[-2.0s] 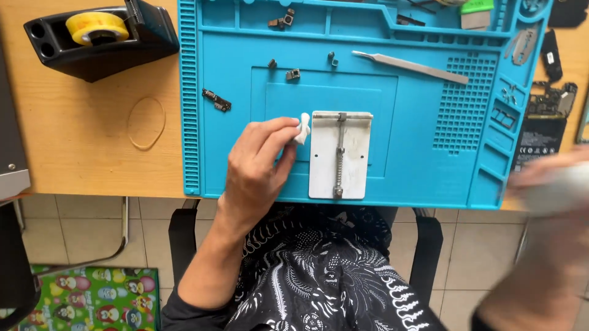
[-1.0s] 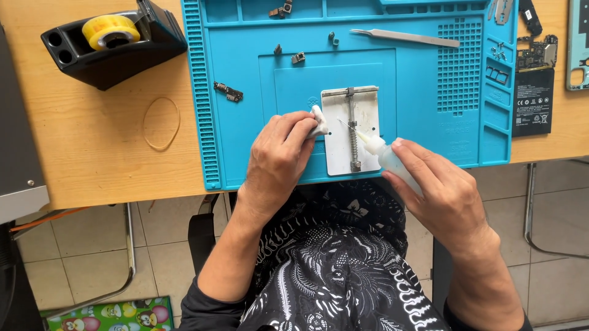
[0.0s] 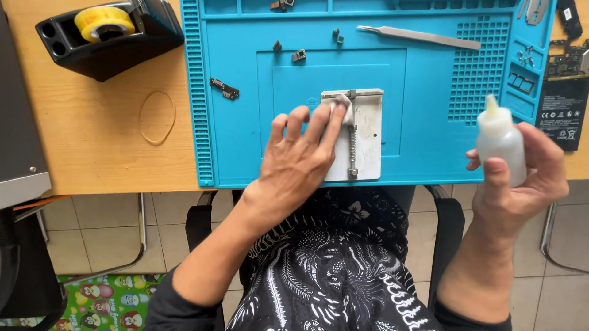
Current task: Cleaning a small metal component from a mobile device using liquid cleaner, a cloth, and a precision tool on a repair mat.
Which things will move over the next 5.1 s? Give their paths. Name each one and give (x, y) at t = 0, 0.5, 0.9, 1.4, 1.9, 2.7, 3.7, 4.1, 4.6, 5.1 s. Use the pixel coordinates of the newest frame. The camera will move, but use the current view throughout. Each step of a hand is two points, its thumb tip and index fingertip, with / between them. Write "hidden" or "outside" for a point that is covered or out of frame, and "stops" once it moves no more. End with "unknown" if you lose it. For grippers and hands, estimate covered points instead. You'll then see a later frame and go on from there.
white cleaning cloth: (342, 108) (342, 137) (342, 115) (330, 137) (336, 135) (345, 123) (342, 162) (314, 158) (305, 140) (320, 163)
needle-tip plastic squeeze bottle: (501, 147) (503, 119) (491, 114) (406, 150) (403, 151) (408, 145) (417, 138) (437, 157) (395, 177) (416, 165)
metal circuit board holder with spring clamp: (352, 135) (352, 135) (352, 135) (355, 131) (352, 133) (353, 131) (356, 126) (352, 132) (330, 129) (331, 128)
left hand: (320, 135)/(338, 108) (322, 150)/(341, 125) (320, 132)/(340, 111) (322, 172)/(330, 130) (329, 165)/(336, 126) (325, 143)/(345, 122) (334, 202)/(343, 162) (306, 166)/(315, 159) (297, 155)/(302, 139) (324, 176)/(327, 166)
right hand: (494, 160)/(517, 129) (493, 146)/(508, 116) (485, 145)/(511, 109) (399, 174)/(404, 142) (404, 171)/(406, 135) (414, 166)/(413, 135) (423, 160)/(423, 130) (430, 177)/(432, 142) (392, 195)/(395, 154) (398, 174)/(415, 145)

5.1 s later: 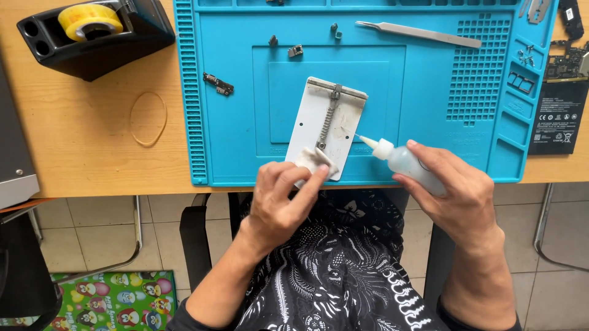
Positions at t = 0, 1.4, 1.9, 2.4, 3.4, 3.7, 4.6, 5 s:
white cleaning cloth: (316, 164) (343, 107) (348, 114) (344, 121) (337, 137) (343, 126) (336, 149) (321, 175)
needle-tip plastic squeeze bottle: (414, 168) hidden hidden outside stops
left hand: (320, 177)/(322, 167) (362, 165)/(356, 119) (359, 168)/(359, 124) (364, 185)/(346, 128) (272, 137)/(246, 98) (269, 136)/(243, 98) (282, 143)/(266, 115) (300, 163)/(285, 139)

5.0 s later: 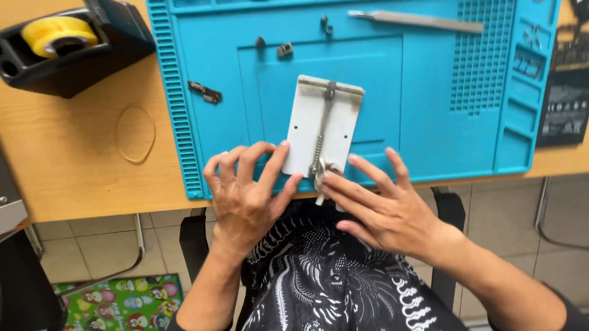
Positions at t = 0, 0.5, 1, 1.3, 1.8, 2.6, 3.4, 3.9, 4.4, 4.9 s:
white cleaning cloth: (325, 177) (325, 167) (323, 147) (335, 122) (340, 110) (348, 114) (390, 193) (378, 183) (387, 199) (410, 226)
metal circuit board holder with spring clamp: (324, 128) (320, 118) (320, 113) (319, 116) (322, 119) (320, 116) (326, 121) stops
left hand: (301, 166)/(285, 142) (287, 154)/(282, 139) (269, 158)/(276, 135) (269, 157)/(275, 135) (275, 152)/(278, 136) (279, 153)/(280, 136) (382, 214)/(377, 170) (378, 202)/(381, 196) (383, 212)/(382, 139) (389, 218)/(390, 177)
right hand: (335, 217)/(321, 173) (332, 193)/(322, 166) (328, 174)/(325, 156) (343, 183)/(332, 127) (347, 165)/(331, 113) (356, 157)/(343, 109) (416, 177)/(399, 166) (442, 190)/(418, 185) (409, 191)/(404, 184) (430, 205)/(437, 199)

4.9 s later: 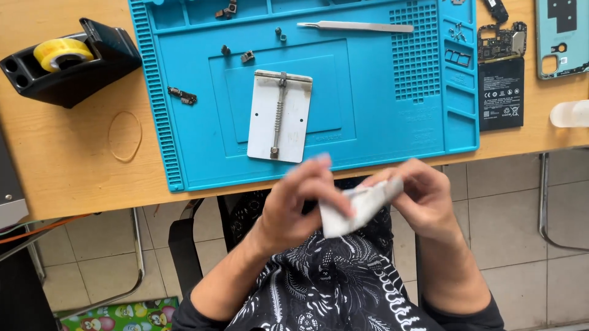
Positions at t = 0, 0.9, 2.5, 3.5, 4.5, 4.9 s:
white cleaning cloth: (361, 205) (373, 197) hidden (224, 139) (261, 124) (265, 118)
needle-tip plastic squeeze bottle: (571, 114) (571, 114) (539, 117) (337, 145) (361, 143) (345, 149)
metal circuit board holder with spring clamp: (279, 116) (279, 116) (281, 117) (303, 137) (311, 137) (309, 135)
left hand: (339, 197)/(329, 154) (356, 186)/(358, 185) (248, 72)/(271, 71) (211, 135)/(216, 135) (254, 132)/(268, 126) (257, 127)/(271, 121)
right hand: (383, 188)/(388, 182) (373, 210)/(370, 192) (563, 128)/(583, 106) (328, 161)/(339, 132) (329, 158)/(352, 135) (322, 149)/(341, 138)

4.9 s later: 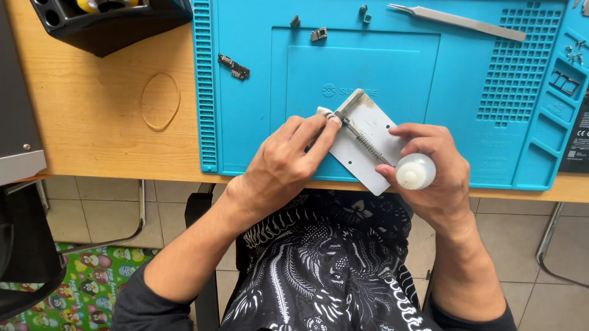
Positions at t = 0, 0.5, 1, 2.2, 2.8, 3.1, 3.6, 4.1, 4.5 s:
white cleaning cloth: (329, 117) (325, 118) (321, 125) (309, 131) (347, 119) (344, 121) (343, 119) (323, 142) (330, 130)
needle-tip plastic squeeze bottle: (415, 172) (430, 163) (435, 162) (421, 160) (416, 151) (420, 150) (424, 153) (410, 154) (417, 153)
left hand: (316, 126)/(333, 121) (319, 125)/(331, 125) (314, 133)/(324, 137) (305, 144)/(312, 136) (335, 125)/(345, 121) (332, 125)/(342, 118) (328, 120)/(339, 114) (304, 137)/(316, 138) (320, 135)/(331, 131)
right hand: (379, 160)/(405, 154) (386, 157)/(414, 148) (388, 160)/(412, 147) (406, 173)/(431, 138) (399, 169)/(423, 133) (396, 170)/(421, 133) (399, 170)/(421, 133) (381, 161)/(410, 133) (391, 166)/(417, 130)

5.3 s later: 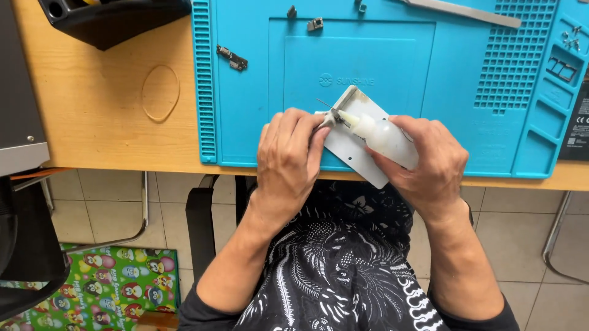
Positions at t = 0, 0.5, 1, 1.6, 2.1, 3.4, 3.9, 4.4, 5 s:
white cleaning cloth: (325, 120) (318, 130) (327, 120) (308, 137) (290, 153) (349, 103) (356, 91) (348, 106) (347, 103)
needle-tip plastic squeeze bottle: (388, 142) (386, 140) (388, 139) (389, 143) (424, 139) (406, 162) (392, 172) (388, 173) (395, 170)
metal circuit board holder with spring clamp: (363, 137) (362, 138) (362, 137) (365, 143) (365, 139) (368, 140) (368, 143) (374, 140) (372, 137)
left hand: (326, 127)/(321, 125) (317, 135)/(315, 134) (324, 125)/(322, 124) (327, 142)/(326, 141) (282, 154)/(297, 144) (348, 112)/(347, 110) (351, 95)/(345, 90) (347, 107)/(351, 96) (338, 113)/(345, 110)
right hand: (370, 140)/(396, 121) (373, 139)/(396, 120) (371, 139)/(396, 119) (372, 143)/(396, 125) (402, 154)/(434, 119) (385, 166)/(412, 141) (385, 158)/(392, 152) stops

